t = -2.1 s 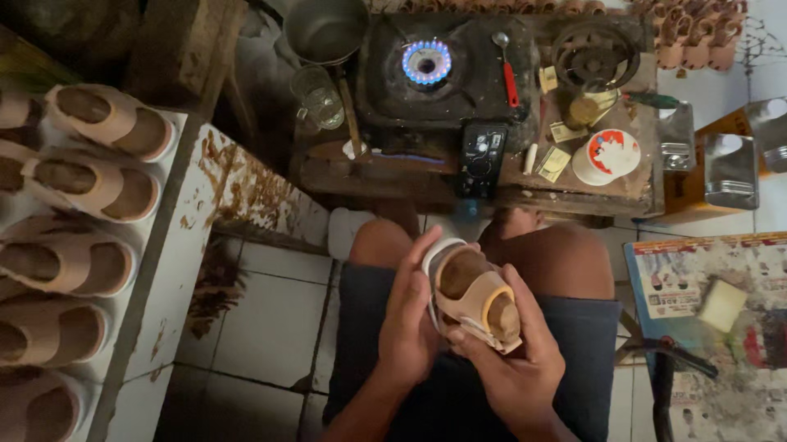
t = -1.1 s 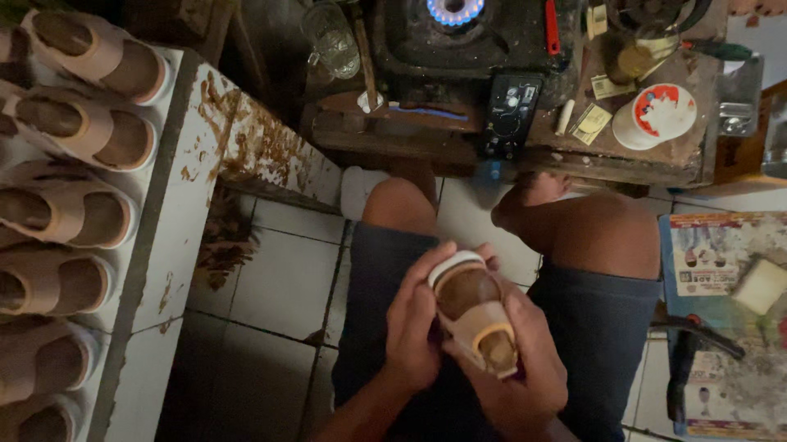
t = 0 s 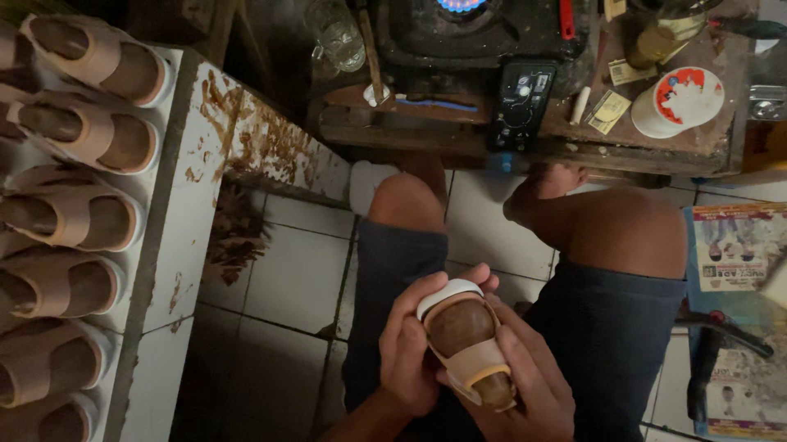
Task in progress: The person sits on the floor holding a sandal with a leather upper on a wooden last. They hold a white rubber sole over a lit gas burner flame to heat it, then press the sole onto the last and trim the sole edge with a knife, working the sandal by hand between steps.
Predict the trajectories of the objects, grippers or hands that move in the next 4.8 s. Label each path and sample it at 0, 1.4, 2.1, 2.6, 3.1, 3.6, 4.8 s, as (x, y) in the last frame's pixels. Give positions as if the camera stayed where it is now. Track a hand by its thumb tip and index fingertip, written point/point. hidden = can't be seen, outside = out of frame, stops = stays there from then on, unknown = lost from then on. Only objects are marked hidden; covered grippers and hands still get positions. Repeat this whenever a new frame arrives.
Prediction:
pink sandal with white sole on a wooden last: (467, 344) (482, 339) (526, 391) (521, 438) (502, 428) (496, 429) (492, 327)
left hand: (404, 320)/(443, 275) (422, 323)/(455, 279) (474, 395)/(505, 339) (477, 391)/(511, 368) (466, 381)/(490, 371) (454, 381)/(486, 379) (487, 301)/(484, 233)
right hand: (438, 373)/(499, 321) (449, 358)/(508, 301) outside/(525, 433) outside/(541, 397) (511, 427)/(527, 376) (496, 428)/(519, 378) (484, 397)/(486, 328)

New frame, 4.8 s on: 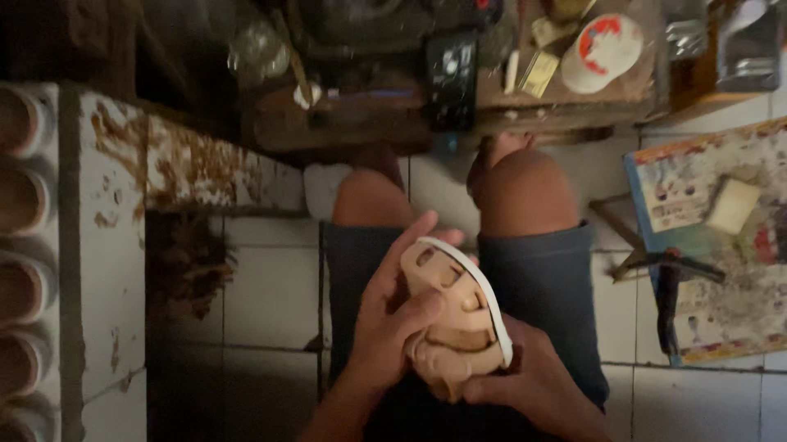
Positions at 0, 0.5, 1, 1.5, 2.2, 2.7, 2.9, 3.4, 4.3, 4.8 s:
pink sandal with white sole on a wooden last: (455, 314) (464, 194) (467, 189) (464, 259) (461, 341) (461, 322) (490, 339) (497, 350) (470, 310) (469, 304)
dark T-shaped cobbler's hammer: (669, 286) (669, 286) (669, 286) (669, 286) (669, 286) (669, 286) (669, 286) (678, 300) (593, 280) (607, 319)
left hand: (436, 291)/(429, 222) (478, 220)/(461, 145) (495, 196)/(474, 139) (519, 342)/(513, 298) (455, 344)/(460, 270) (473, 339)/(460, 265) (520, 367)/(505, 303) (532, 401)/(494, 322) (453, 292)/(479, 256) (443, 284)/(476, 248)
right hand: (461, 385)/(456, 314) (505, 217)/(531, 169) (498, 209)/(489, 169) (524, 291)/(475, 294) (499, 331)/(489, 276) (512, 333)/(501, 286) (543, 344)/(536, 301) (641, 274)/(657, 252) (539, 301)/(519, 284) (553, 344)/(525, 324)

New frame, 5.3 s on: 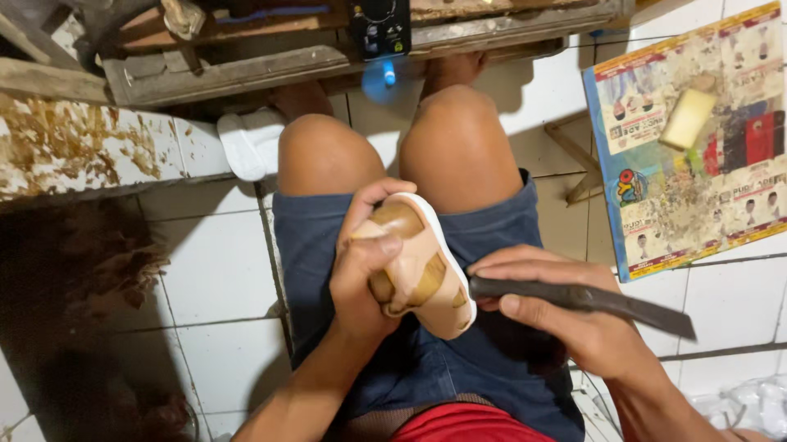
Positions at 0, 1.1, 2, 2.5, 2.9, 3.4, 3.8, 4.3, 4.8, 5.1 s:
pink sandal with white sole on a wooden last: (418, 265) (434, 310) (430, 297) (431, 277) (431, 274) (426, 267) (423, 268) (419, 270) (423, 278) (424, 280)
dark T-shaped cobbler's hammer: (575, 303) (584, 244) (573, 214) (584, 274) (589, 282) (587, 326) (587, 318) (584, 284) (580, 251) (589, 237)
left hand: (381, 243)/(404, 189) (458, 342)/(451, 276) (437, 280)/(448, 255) (423, 242)/(449, 244) (418, 232)/(444, 225) (408, 227)/(437, 225) (426, 242)/(440, 233) (422, 243)/(442, 234) (429, 252)/(446, 246) (441, 261)/(445, 241)
right hand: (511, 307)/(491, 285) (548, 252)/(495, 248) (518, 250)/(482, 237) (517, 288)/(496, 263) (525, 298)/(497, 275) (521, 315)/(503, 287) (510, 313)/(492, 281) (514, 302)/(488, 276) (524, 262)/(493, 248) (524, 270)/(489, 248)

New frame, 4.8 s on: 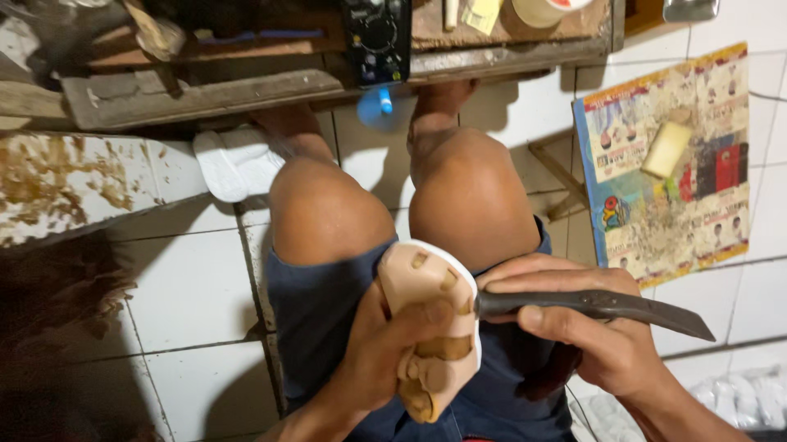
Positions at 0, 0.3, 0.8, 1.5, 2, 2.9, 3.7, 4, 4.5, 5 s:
pink sandal with white sole on a wooden last: (430, 329) (433, 333) (439, 330) (459, 327) (454, 318) (350, 297) (372, 346) (406, 435) (420, 369) (418, 314)
dark T-shaped cobbler's hammer: (590, 308) (599, 294) (604, 285) (619, 248) (625, 287) outside outside outside outside (625, 353)
left hand: (438, 305)/(451, 293) (451, 316)/(451, 288) (471, 334)/(454, 295) (485, 351)/(462, 311) (479, 339)/(465, 300) (366, 305)/(241, 216) (422, 380)/(216, 287) (491, 430)/(246, 416) (471, 388)/(365, 270) (391, 316)/(379, 213)
right hand: (533, 314)/(499, 296) (534, 324)/(496, 297) (544, 320)/(502, 291) (550, 311)/(509, 292) (540, 315)/(504, 288) (527, 391)/(501, 317) (563, 414)/(518, 343) (566, 441)/(529, 380) (559, 389)/(520, 343) (552, 334)/(508, 308)

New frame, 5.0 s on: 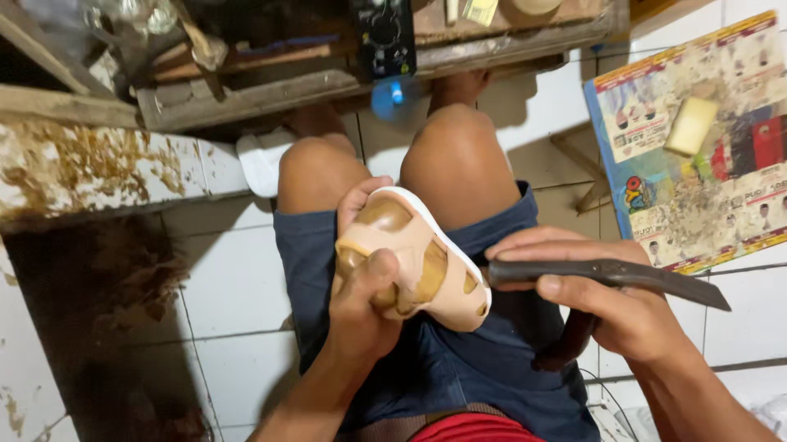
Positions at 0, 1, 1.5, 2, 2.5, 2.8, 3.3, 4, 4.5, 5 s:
pink sandal with white sole on a wooden last: (414, 260) (411, 259) (409, 260) (420, 263) (464, 269) (484, 261) (493, 271) (483, 367) (467, 356) (487, 350)
dark T-shaped cobbler's hammer: (603, 279) (564, 247) (571, 261) (583, 244) (634, 201) (635, 206) (642, 210) stops
left hand: (384, 251)/(382, 178) (403, 260)/(416, 192) (395, 252)/(415, 189) (440, 285)/(448, 227) (502, 352)/(463, 197) (523, 335)/(488, 200) (541, 347)/(509, 201) (525, 440)/(503, 320) (496, 437)/(462, 264) (512, 415)/(461, 223)
right hand: (547, 283)/(509, 267) (498, 252)/(468, 237) (500, 277)/(472, 254) (492, 261)/(465, 242) (608, 180)/(614, 149) (613, 172)/(651, 141) (500, 330)/(532, 246) (495, 438)/(475, 284) (465, 419)/(478, 273) (514, 428)/(469, 289)

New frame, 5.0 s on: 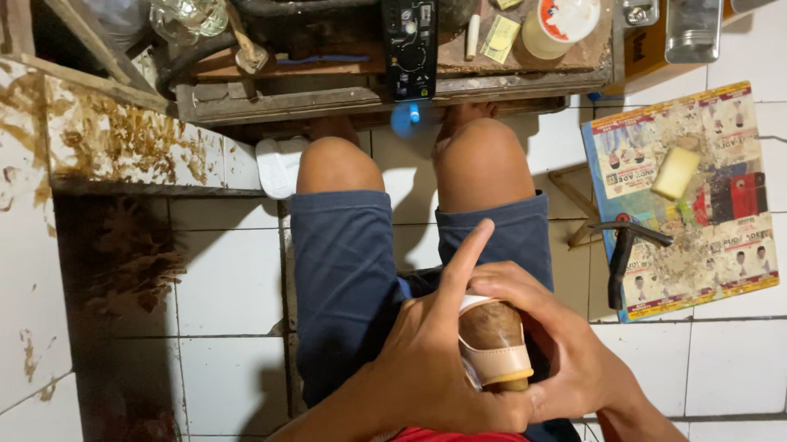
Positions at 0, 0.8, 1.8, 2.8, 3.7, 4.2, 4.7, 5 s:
pink sandal with white sole on a wooden last: (492, 344) (542, 210) (529, 256) (504, 306) (525, 283) (726, 253) (715, 256) (783, 217)
left hand: (513, 402)/(475, 229) (556, 231)/(567, 169) (553, 278)/(568, 171) (500, 312)/(481, 259) (497, 333)/(492, 240) (479, 293)/(482, 242) (535, 304)/(541, 261) (531, 287)/(538, 253)
right hand: (512, 418)/(477, 290) (585, 277)/(667, 146) (570, 241)/(510, 218) (500, 339)/(550, 313) (558, 316)/(572, 282) (713, 237)/(736, 263) (712, 242)/(735, 257) outside/(767, 206)

